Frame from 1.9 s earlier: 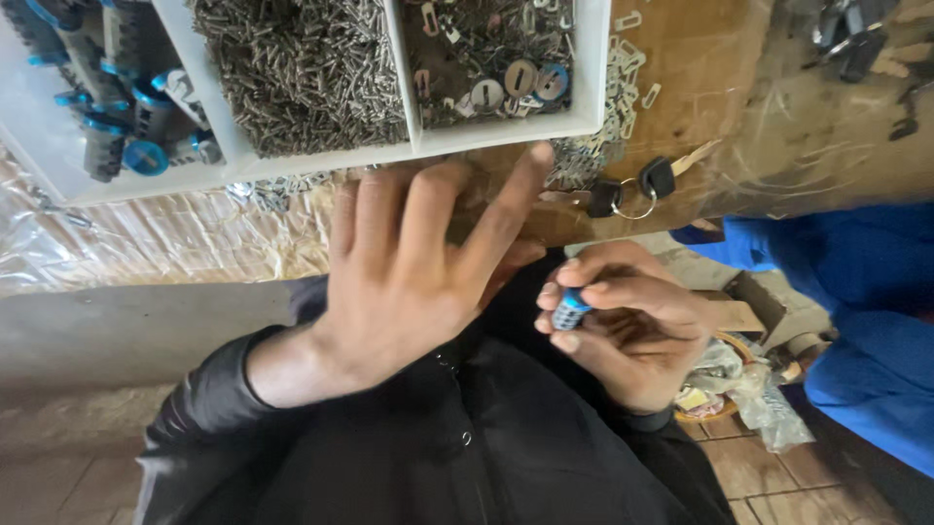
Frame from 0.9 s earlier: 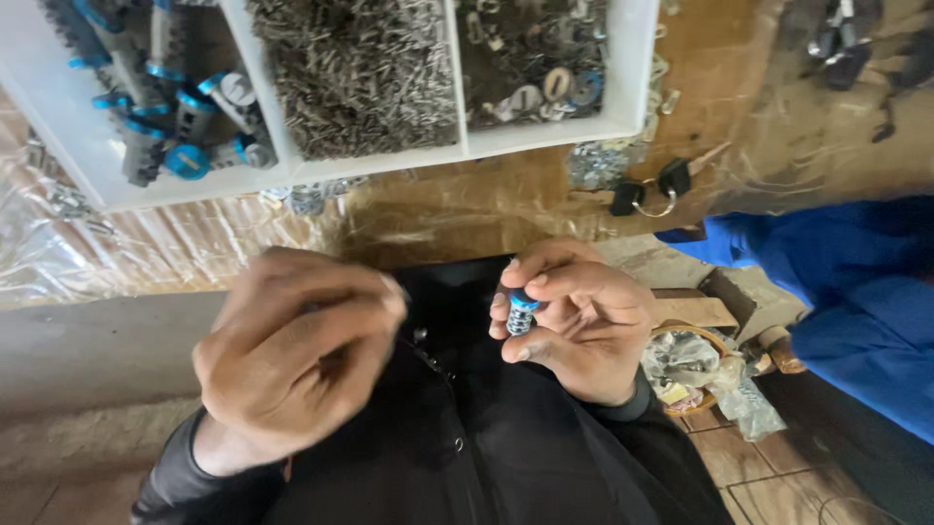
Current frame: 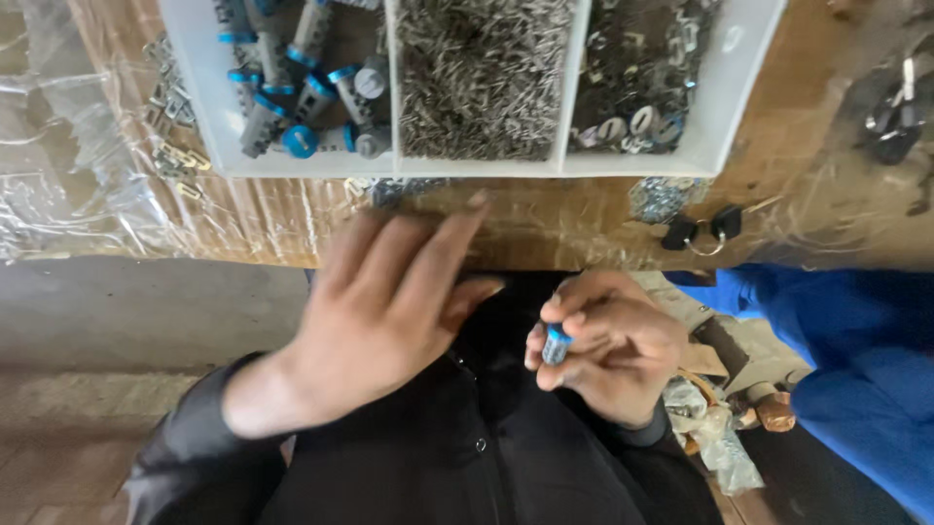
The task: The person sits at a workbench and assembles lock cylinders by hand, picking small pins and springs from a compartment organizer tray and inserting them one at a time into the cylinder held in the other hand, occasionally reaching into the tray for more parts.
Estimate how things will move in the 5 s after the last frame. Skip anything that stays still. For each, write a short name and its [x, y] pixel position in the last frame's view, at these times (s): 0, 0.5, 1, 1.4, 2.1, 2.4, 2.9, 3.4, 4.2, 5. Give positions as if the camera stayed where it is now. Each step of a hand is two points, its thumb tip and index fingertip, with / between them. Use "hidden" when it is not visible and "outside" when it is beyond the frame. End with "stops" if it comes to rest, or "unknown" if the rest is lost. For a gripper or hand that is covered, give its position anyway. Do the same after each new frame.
grey lock cylinder with blue cap: [556, 344] [538, 335] [538, 362] [519, 327] [512, 331] [525, 334] [545, 324] [483, 376] [469, 328] [519, 331]
left hand: [491, 257]/[485, 175] [480, 258]/[482, 190] [464, 274]/[458, 220] [430, 304]/[443, 289] [494, 370]/[498, 344] [474, 288]/[470, 246] [488, 327]/[486, 323] [441, 382]/[447, 325] [354, 274]/[343, 264] [457, 258]/[476, 191]
right hand: [551, 365]/[570, 318] [536, 363]/[553, 319] [524, 385]/[554, 336] [507, 361]/[538, 295] [506, 372]/[525, 330] [507, 371]/[536, 321] [532, 364]/[564, 302] [497, 406]/[496, 354] [469, 369]/[476, 310] [514, 366]/[527, 310]

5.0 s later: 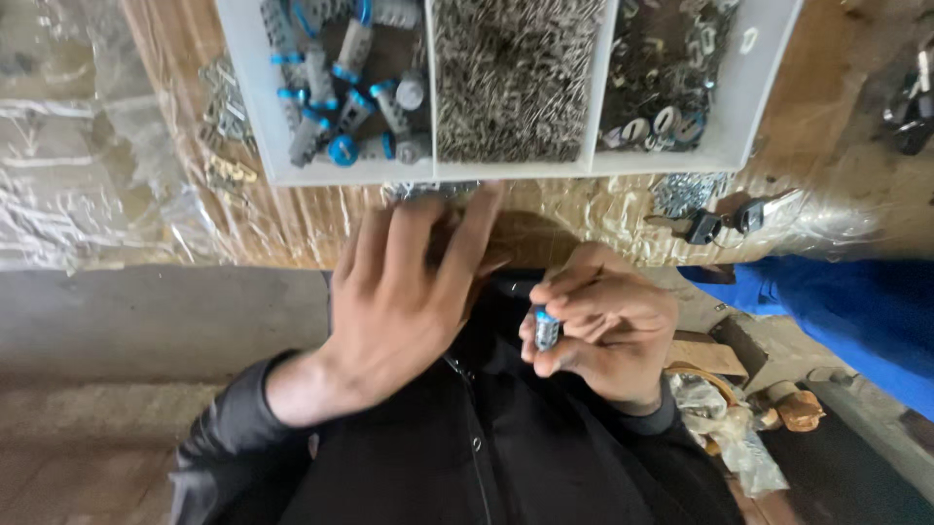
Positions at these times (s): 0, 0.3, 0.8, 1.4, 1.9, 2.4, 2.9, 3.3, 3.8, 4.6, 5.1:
grey lock cylinder with blue cap: [546, 328] [563, 332] [549, 303] [485, 308] [550, 305] [553, 315] [763, 321] [503, 316] hidden hidden hidden
pair of black-headed keys on a ring: [727, 226] [727, 226] [727, 226] [727, 226] [727, 226] [727, 226] [738, 221] [440, 355] hidden hidden hidden
grey lock cylinder with blue cap: hidden hidden hidden hidden hidden hidden hidden hidden hidden [617, 49] [625, 23]
left hand: [483, 258]/[504, 193] [481, 273]/[494, 222] [489, 328]/[480, 325] [384, 303]/[352, 255] [392, 299]/[400, 289] [534, 338]/[563, 324] [686, 228]/[720, 205] [442, 356]/[439, 317] [383, 197]/[373, 165] outside outside
right hand: [542, 362]/[553, 307] [566, 375]/[579, 321] [551, 340]/[564, 277] [490, 353]/[484, 288] [551, 345]/[561, 284] [551, 355]/[560, 299] [756, 336]/[762, 312] [522, 326]/[515, 302] [567, 285]/[625, 192] [657, 49]/[625, 6] [665, 19]/outside

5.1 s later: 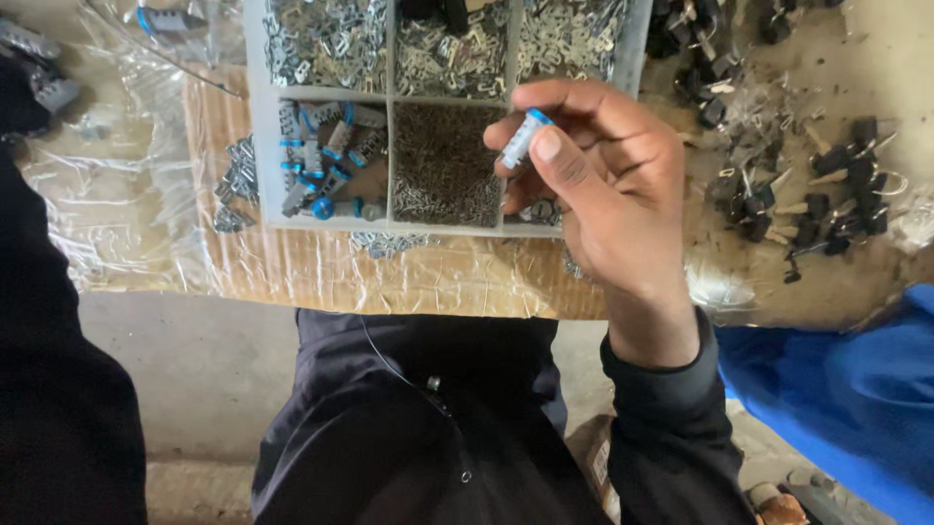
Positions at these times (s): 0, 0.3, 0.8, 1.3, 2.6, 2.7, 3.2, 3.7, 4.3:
grey lock cylinder with blue cap: [524, 139] [539, 129] [536, 156] [520, 168] [527, 155] [521, 164] [520, 180] [512, 185] [518, 159]
left hand: [308, 108]/[305, 89] [373, 147]/[374, 134] [431, 182]/[428, 166] [472, 194]/[457, 162] [468, 166]/[464, 152] [462, 175]/[456, 158] [476, 181]/[455, 164] [470, 190]/[437, 169] [482, 139]/[476, 113]
right hand: [546, 138]/[531, 112] [560, 133]/[551, 96] [542, 159]/[553, 124] [512, 185]/[537, 138] [508, 181]/[550, 123] [507, 187]/[542, 134] [515, 191]/[543, 161] [501, 195]/[530, 166] [509, 174]/[534, 129]

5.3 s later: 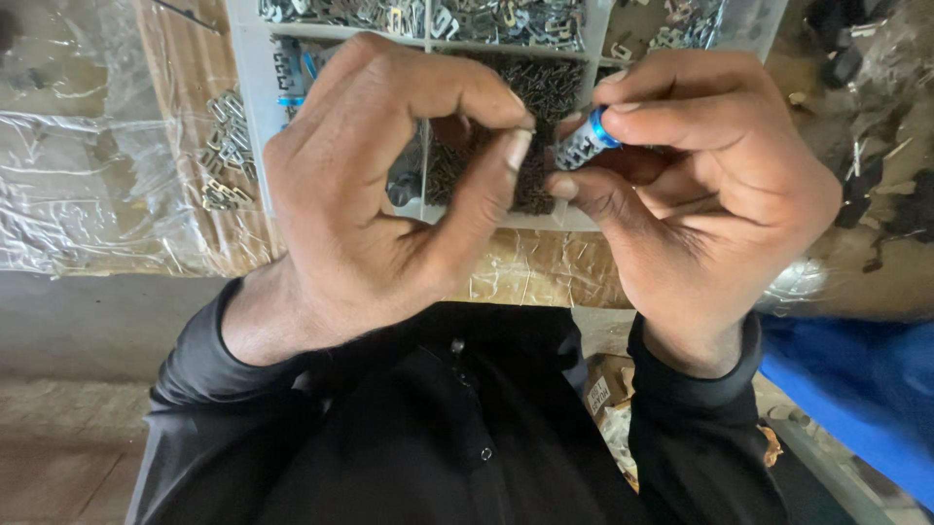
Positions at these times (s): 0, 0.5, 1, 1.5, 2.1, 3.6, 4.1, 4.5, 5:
grey lock cylinder with blue cap: [587, 139] [581, 152] [587, 148] [597, 127] [582, 145] [604, 125] [579, 154] [599, 136] [618, 142]
left hand: [495, 140]/[489, 127] [557, 179]/[548, 140] [480, 107]/[491, 91] [528, 146]/[527, 123] [540, 161]/[516, 143] [545, 112]/[543, 90] [524, 163]/[490, 147] [551, 90]/[553, 70] [496, 138]/[502, 109]
right hand: [570, 157]/[616, 107] [575, 178]/[600, 126] [599, 153]/[625, 112] [577, 156]/[635, 82] [571, 173]/[615, 109] [570, 156]/[630, 74] [560, 172]/[608, 120] [569, 161]/[628, 92] [610, 186]/[660, 121]

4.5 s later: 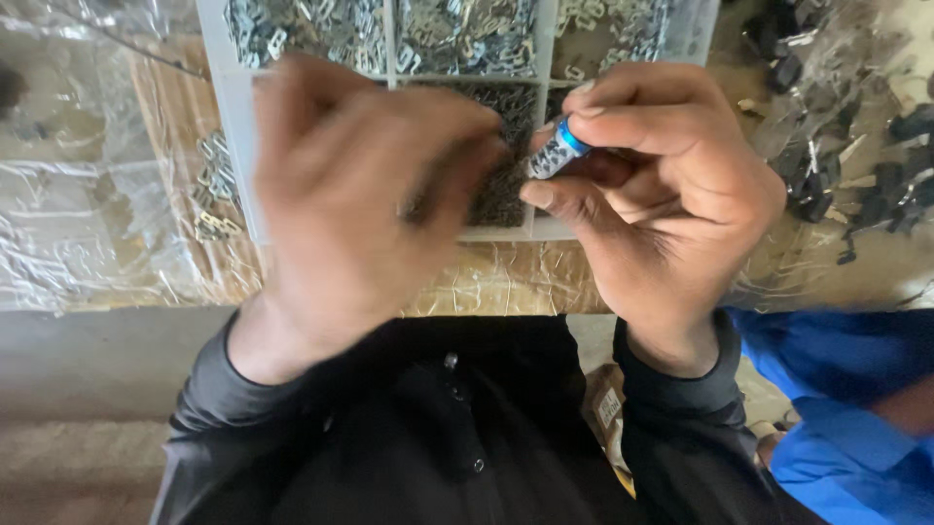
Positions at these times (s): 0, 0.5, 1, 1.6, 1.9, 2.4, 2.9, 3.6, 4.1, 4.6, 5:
grey lock cylinder with blue cap: [556, 150] [576, 155] [704, 281] [598, 392] [616, 422] [670, 359] [711, 320] [590, 422] [604, 417] [569, 383] [541, 363]
left hand: [507, 111]/[503, 94] [466, 158]/[466, 131] outside [793, 180]/[766, 156] unknown
right hand: [532, 175]/[579, 110] [574, 196]/[612, 133] [702, 308]/[741, 283] [592, 404]/[606, 391] [616, 439]/[626, 425] [674, 378]/[691, 368] [708, 345]/[735, 322] [578, 459]/[611, 414] [582, 444]/[617, 402] [553, 408]/[586, 365] [537, 393]/[545, 353]

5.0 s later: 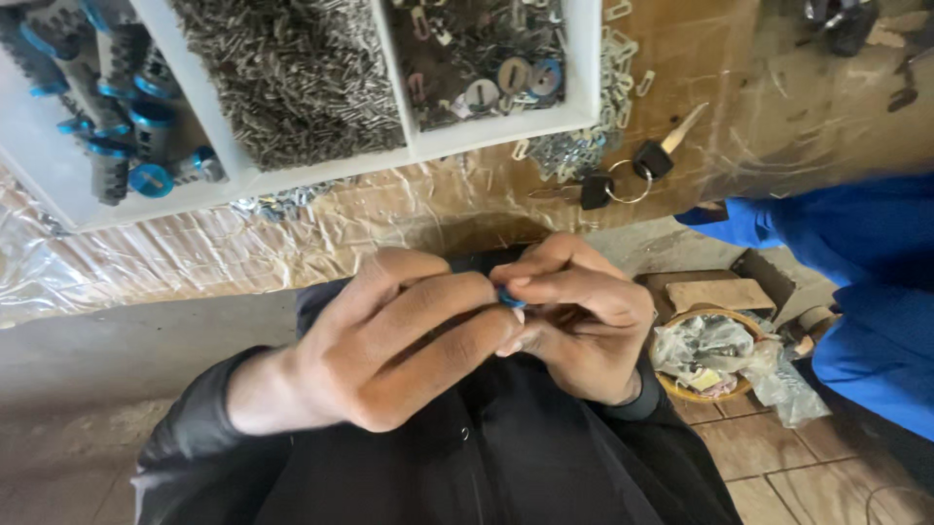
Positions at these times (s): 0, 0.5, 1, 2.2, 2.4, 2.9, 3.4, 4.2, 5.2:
grey lock cylinder with blue cap: [512, 302] [554, 317] [482, 301] [426, 341] [428, 317] [396, 339] [446, 326] [469, 307] [449, 311]
left hand: [492, 328]/[496, 312] [478, 246]/[487, 201] [454, 331]/[448, 318] [355, 353]/[324, 312] [268, 271]/[167, 229] [277, 292]/[178, 234] [305, 313]/[312, 318] [394, 264]/[371, 203] [422, 332]/[403, 325]
right hand: [512, 335]/[515, 290] [545, 342]/[562, 292] [480, 342]/[491, 289] [435, 371]/[431, 323] [436, 354]/[429, 294] [404, 372]/[394, 316] [449, 357]/[447, 302] [467, 336]/[471, 287] [454, 339]/[452, 290]

